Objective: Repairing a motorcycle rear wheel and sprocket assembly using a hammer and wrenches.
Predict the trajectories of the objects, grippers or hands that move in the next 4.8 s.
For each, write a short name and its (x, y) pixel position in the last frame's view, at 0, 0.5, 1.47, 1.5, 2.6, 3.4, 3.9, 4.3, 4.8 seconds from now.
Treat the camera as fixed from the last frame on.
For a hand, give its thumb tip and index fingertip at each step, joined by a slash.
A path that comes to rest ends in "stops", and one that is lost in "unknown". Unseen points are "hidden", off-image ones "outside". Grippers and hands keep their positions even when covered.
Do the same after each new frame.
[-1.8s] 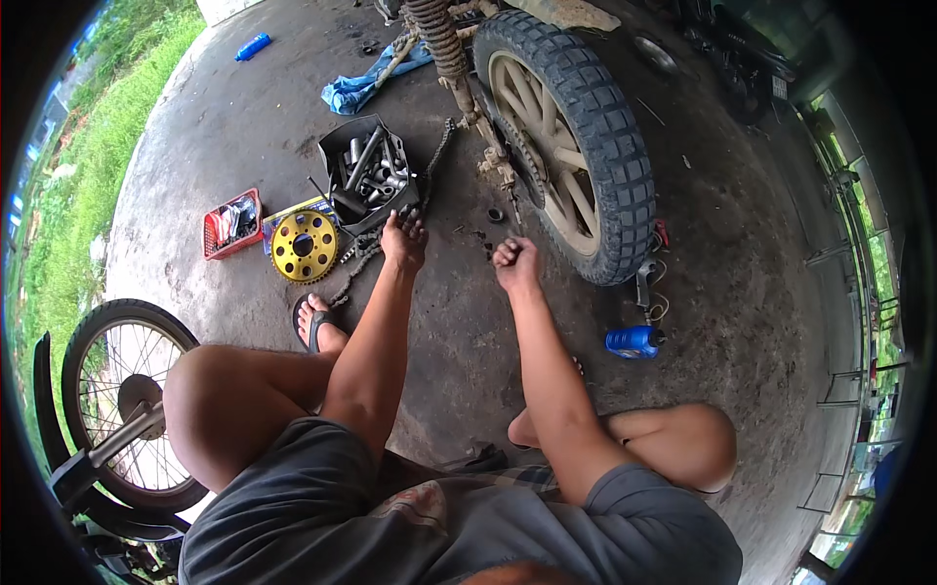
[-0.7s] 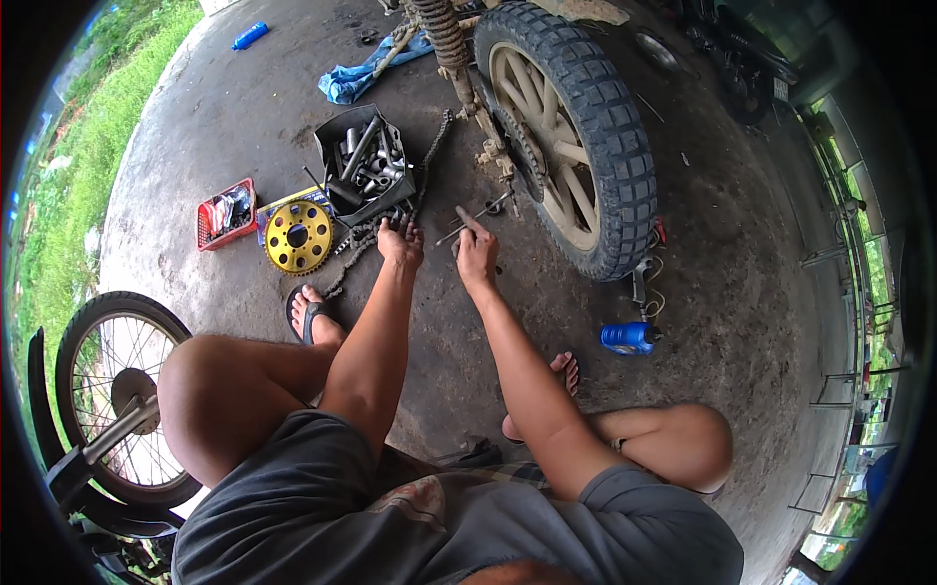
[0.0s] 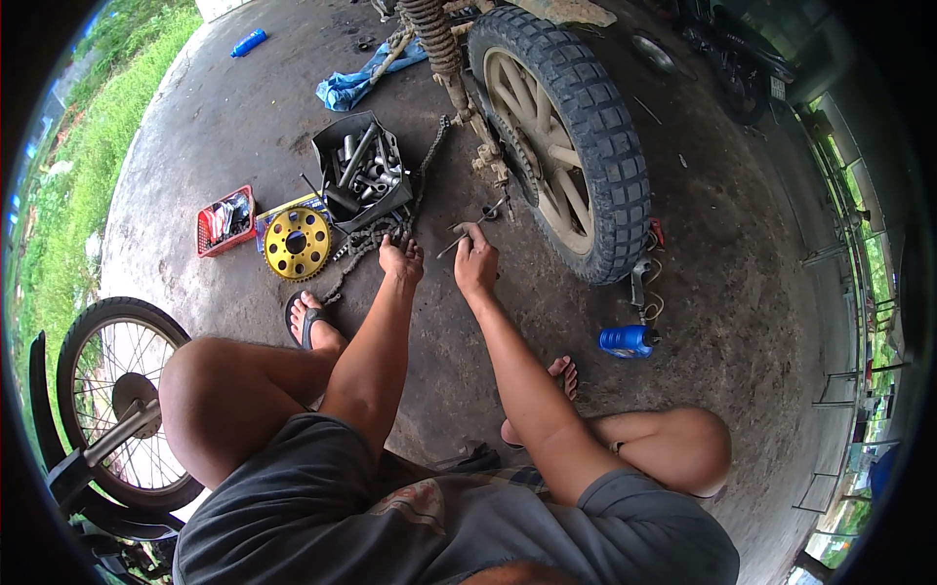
slim metal wrench: (470, 230) (530, 224) (506, 242) (506, 241) (555, 231) (545, 225) (475, 239) (531, 222) (529, 221)
left hand: (382, 234)/(398, 232) (392, 221)/(405, 220) (487, 152)/(477, 139) (487, 154)/(476, 142) stops
right hand: (468, 235)/(462, 223) (527, 207)/(516, 213) (515, 243)/(519, 251) (513, 247)/(522, 253) (573, 231)/(560, 232) (570, 227)/(559, 220) (475, 236)/(471, 227) (534, 214)/(522, 217) (544, 213)/(532, 208)

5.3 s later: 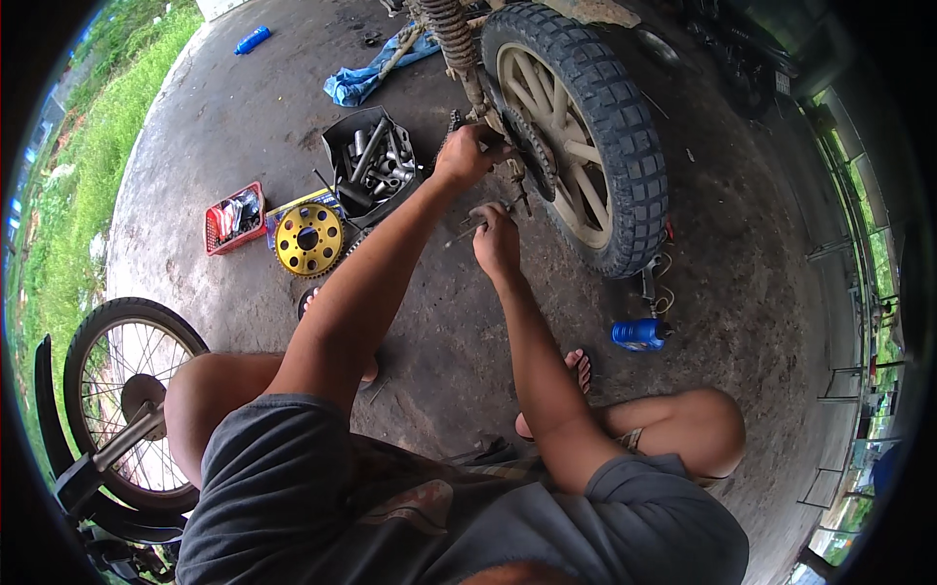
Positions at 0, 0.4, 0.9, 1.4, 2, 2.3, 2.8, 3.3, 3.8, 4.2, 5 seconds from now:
slim metal wrench: (477, 225) (555, 218) (555, 216) (553, 216) (556, 219) (539, 217) (530, 206) (504, 207) (543, 225) (535, 202) (562, 203)
left hand: (506, 149)/(498, 140) (507, 150)/(497, 140) (508, 150)/(498, 140) (509, 150)/(500, 138) (508, 152)/(498, 141) (509, 149)/(496, 141) (530, 193)/(520, 189) (513, 211)/(504, 194) (525, 191)/(525, 200) (505, 191)/(516, 203) (516, 196)/(521, 199)
right hand: (481, 222)/(477, 213) (560, 215)/(556, 212) (563, 209)/(552, 205) (563, 210)/(553, 204) (557, 210)/(551, 205) (554, 213)/(547, 204) (523, 197)/(522, 192) (487, 220)/(481, 213) (577, 244)/(563, 236) (546, 194)/(533, 197) (583, 191)/(568, 204)

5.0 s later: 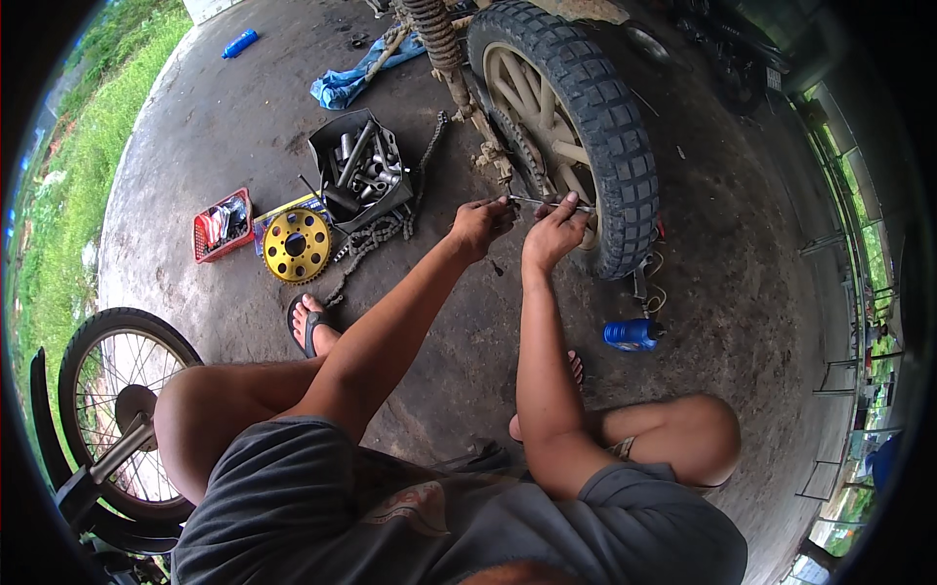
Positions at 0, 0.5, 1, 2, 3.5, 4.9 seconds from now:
slim metal wrench: (550, 205) (480, 212) (515, 225) (469, 226) (541, 220) (512, 229)
left hand: (504, 197)/(509, 201) (490, 223)/(489, 216) (513, 196)/(506, 201) (429, 212)/(440, 217) (508, 197)/(512, 200) (416, 212)/(433, 221)
right hand: (572, 192)/(556, 206) (459, 216)/(458, 205) (524, 218)/(516, 211) (458, 232)/(451, 219) (562, 224)/(548, 214) (493, 234)/(496, 225)

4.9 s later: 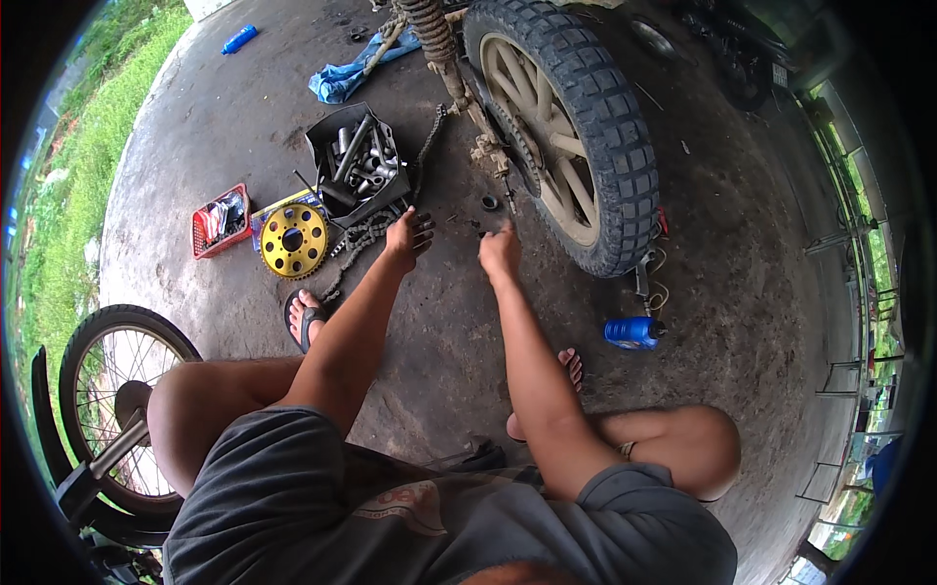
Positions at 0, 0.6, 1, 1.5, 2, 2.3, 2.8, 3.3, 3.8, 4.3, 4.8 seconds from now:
slim metal wrench: (511, 224) (549, 213) (553, 212) (541, 185) (485, 224) (508, 210) (551, 210) (546, 256) (560, 184) stops
left hand: (414, 206)/(431, 215) (508, 194)/(498, 204) (501, 195)/(506, 199) (504, 196)/(510, 199) (436, 230)/(452, 236) (498, 198)/(498, 202) (520, 191)/(519, 201) (509, 177)/(506, 184) (503, 180)/(515, 181) stops
right hand: (491, 229)/(494, 219) (573, 209)/(561, 209) (573, 211)/(556, 217) (546, 169)/(540, 183) (474, 228)/(468, 215) (481, 208)/(490, 213) (562, 205)/(547, 199) (564, 255)/(551, 251) (564, 166)/(549, 180) (559, 174)/(550, 195) (554, 170)/(555, 180)

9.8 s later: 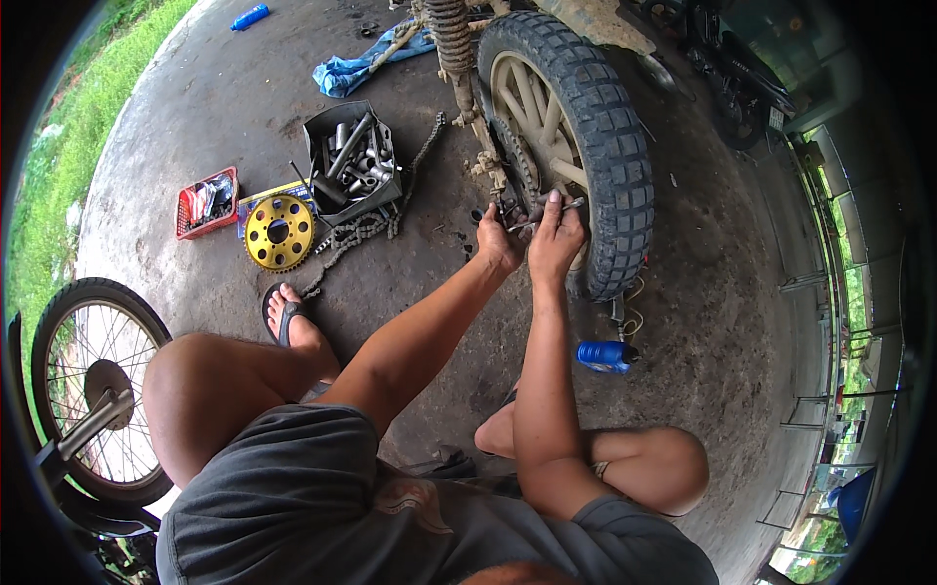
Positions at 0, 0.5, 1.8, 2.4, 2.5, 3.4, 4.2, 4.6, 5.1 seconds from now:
left hand: (491, 200)/(515, 198) (492, 203)/(518, 199) (488, 201)/(513, 198) (493, 199)/(507, 203) (497, 196)/(508, 202) (495, 206)/(486, 197) (527, 209)/(510, 196) (520, 207)/(516, 212) (500, 204)/(514, 211)
right hand: (553, 194)/(544, 204) (558, 193)/(545, 203) (554, 193)/(541, 211) (555, 195)/(541, 212) (556, 195)/(544, 210) (557, 192)/(544, 203) (564, 176)/(556, 192) (568, 185)/(555, 200) (569, 191)/(554, 205)

